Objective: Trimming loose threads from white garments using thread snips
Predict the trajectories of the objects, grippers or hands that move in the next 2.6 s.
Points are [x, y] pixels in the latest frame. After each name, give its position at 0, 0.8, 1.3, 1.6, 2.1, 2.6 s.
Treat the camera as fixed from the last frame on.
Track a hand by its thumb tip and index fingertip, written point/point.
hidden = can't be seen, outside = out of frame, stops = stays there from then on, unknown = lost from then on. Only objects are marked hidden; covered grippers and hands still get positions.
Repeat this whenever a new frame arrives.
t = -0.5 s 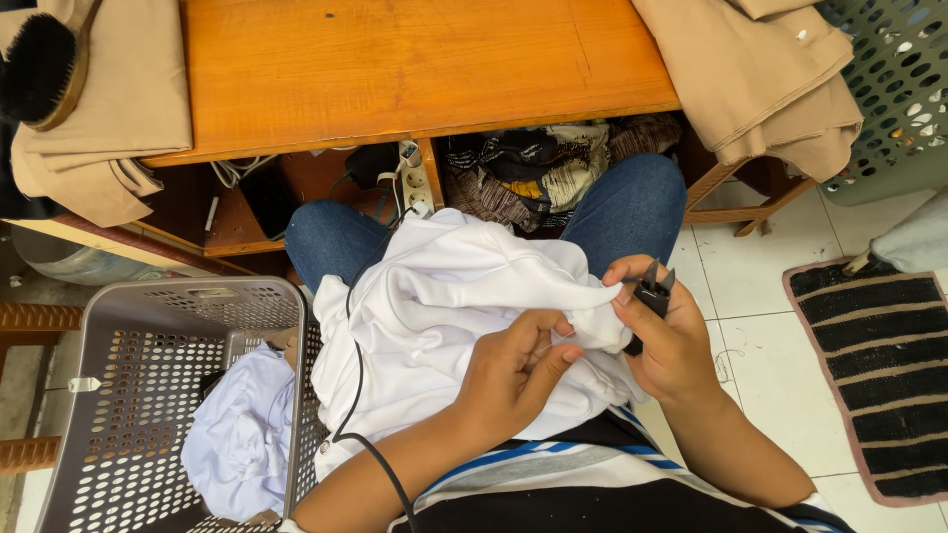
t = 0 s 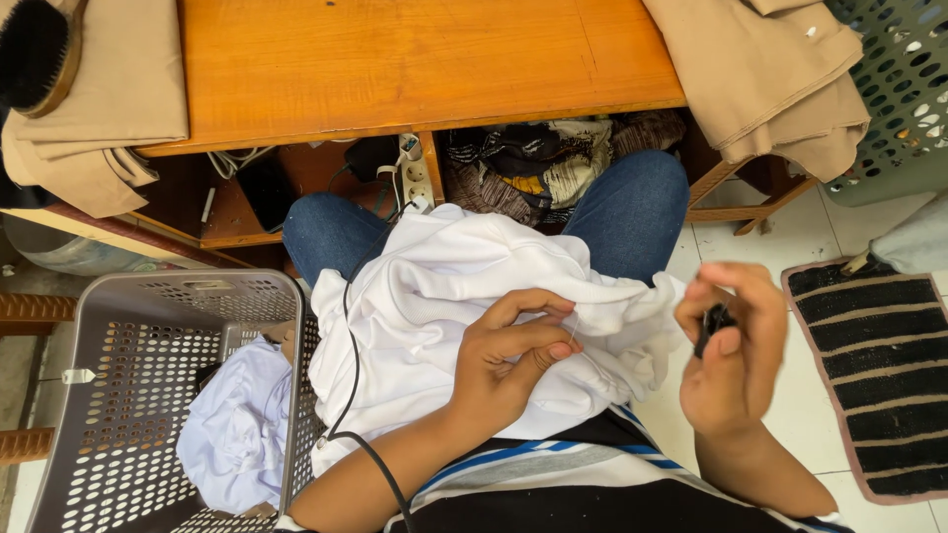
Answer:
black thread snips: [714, 324] [591, 321] [587, 315] [586, 312] [653, 309] [705, 389]
left hand: [566, 342]/[580, 342] [570, 342]/[584, 337] [573, 344]/[585, 339] [574, 341]/[586, 337] [584, 340]/[585, 349] [599, 407]/[607, 340]
right hand: [716, 341]/[697, 277] [595, 327]/[601, 308] [594, 318]/[597, 303] [596, 312]/[598, 306] [588, 310]/[630, 252] [646, 330]/[667, 345]

